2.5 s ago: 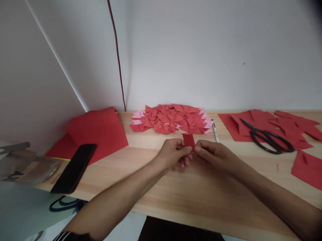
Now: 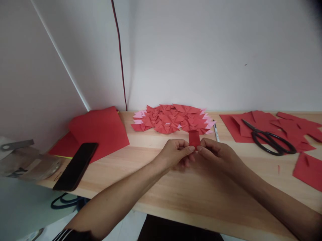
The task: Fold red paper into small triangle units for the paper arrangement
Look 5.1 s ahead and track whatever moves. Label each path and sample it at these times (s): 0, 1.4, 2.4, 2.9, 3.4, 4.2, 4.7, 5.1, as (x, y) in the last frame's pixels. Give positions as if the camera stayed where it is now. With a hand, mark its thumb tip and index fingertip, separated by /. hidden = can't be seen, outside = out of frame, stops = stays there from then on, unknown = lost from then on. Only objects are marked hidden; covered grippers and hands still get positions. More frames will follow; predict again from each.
small folded red paper piece: (194, 140) (191, 141) (199, 151) (200, 159) (195, 153) (187, 150) (185, 151) (194, 152)
left hand: (199, 147)/(193, 153) (200, 150)/(193, 152) (202, 155)/(197, 160) (199, 166)/(195, 167) (185, 160)/(188, 159) (187, 165)/(194, 158) stops
right hand: (198, 148)/(204, 157) (196, 148)/(201, 157) (201, 154)/(210, 160) (205, 155)/(212, 162) unknown

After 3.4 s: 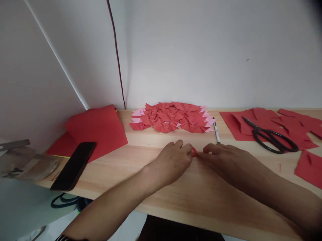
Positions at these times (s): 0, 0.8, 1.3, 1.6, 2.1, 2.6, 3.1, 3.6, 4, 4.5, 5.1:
small folded red paper piece: (194, 152) (186, 149) (184, 149) (193, 151) (190, 150) (187, 149) (184, 148) (184, 146) (184, 147) (192, 153) (193, 152)
left hand: (184, 159)/(187, 158) (186, 164)/(193, 156) (187, 163)/(195, 155) (187, 163)/(194, 155) (191, 160)/(196, 153) (183, 158)/(196, 152) (182, 160)/(196, 155) (189, 157)/(196, 153) (188, 156)/(195, 154) (191, 160)/(195, 152) (190, 159)/(194, 154)

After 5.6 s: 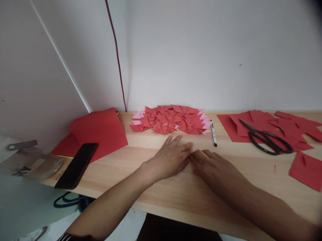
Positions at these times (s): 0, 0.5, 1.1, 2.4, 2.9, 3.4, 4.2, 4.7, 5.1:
small folded red paper piece: hidden hidden (191, 154) (189, 154) (187, 151) (190, 148) (197, 146) (197, 155) (196, 153)
left hand: (189, 159)/(195, 151) (189, 158)/(193, 151) (189, 157)/(191, 150) (189, 160)/(189, 151) (182, 159)/(180, 152) (188, 154)/(186, 154) (187, 139)/(189, 145) (196, 155)/(197, 154) (192, 152)/(191, 152)
right hand: (203, 165)/(192, 162) (205, 165)/(192, 161) (202, 165)/(194, 165) (206, 158)/(196, 160) (195, 154)/(189, 143) (194, 148)/(190, 146) (203, 139)/(195, 135) (200, 144)/(188, 136) (201, 143)/(191, 131)

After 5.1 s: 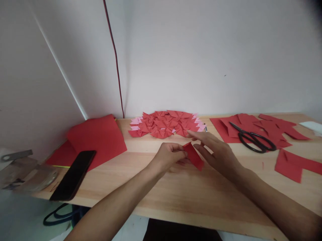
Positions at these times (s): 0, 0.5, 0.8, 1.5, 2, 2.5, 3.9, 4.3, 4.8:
small folded red paper piece: (193, 155) (184, 143) (184, 144) (184, 152) (187, 160) (189, 145) (185, 149) stops
left hand: (190, 154)/(189, 154) (182, 143)/(179, 147) (182, 145)/(181, 146) (183, 149)/(188, 148) (185, 155)/(189, 148) (176, 139)/(181, 141) (185, 149)/(184, 146) stops
right hand: (198, 145)/(188, 134) (195, 150)/(188, 145) (193, 151)/(190, 149) (200, 145)/(192, 134) (196, 157)/(196, 156) (199, 146)/(197, 147) (192, 159)/(192, 157) (195, 155)/(195, 156) (196, 152)/(197, 152)

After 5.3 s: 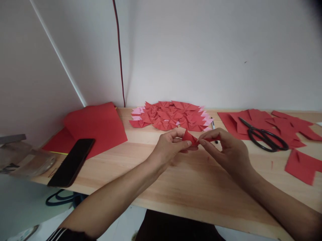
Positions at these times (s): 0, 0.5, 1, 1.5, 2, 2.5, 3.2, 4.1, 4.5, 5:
left hand: (195, 142)/(193, 140) (199, 146)/(193, 139) (198, 146)/(192, 140) (198, 146)/(192, 140) (197, 146)/(191, 141) (198, 146)/(190, 140) (198, 151)/(193, 146) (202, 150)/(193, 145) (201, 148)/(192, 145) (197, 142)/(195, 144)
right hand: (202, 141)/(205, 142) (201, 140)/(203, 142) (199, 139)/(202, 141) (199, 140)/(201, 142) (197, 139)/(198, 141) (197, 140)/(196, 144) (195, 144)/(199, 151) (195, 143)/(201, 154) (195, 140)/(200, 152) (195, 139)/(195, 146)

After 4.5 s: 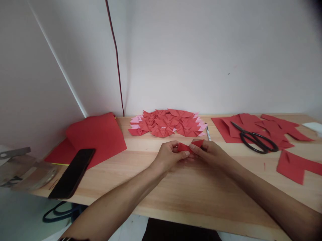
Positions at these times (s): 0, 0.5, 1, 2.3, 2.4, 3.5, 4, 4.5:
small folded red paper piece: (190, 147) (188, 143) (190, 145) (188, 141) (188, 141) (191, 143) (190, 142) (185, 142)
left hand: (195, 154)/(187, 151) (191, 148)/(190, 150) (192, 151)/(192, 153) (192, 148)/(191, 152) (192, 148)/(191, 152) (193, 156)/(196, 154) (194, 150)/(191, 149) (191, 146)/(186, 148)
right hand: (190, 146)/(195, 157) (190, 145)/(191, 152) (189, 145)/(190, 150) (190, 146)/(192, 152) (190, 146)/(192, 151) (194, 145)/(197, 157) (193, 149)/(198, 157) (190, 151)/(194, 157)

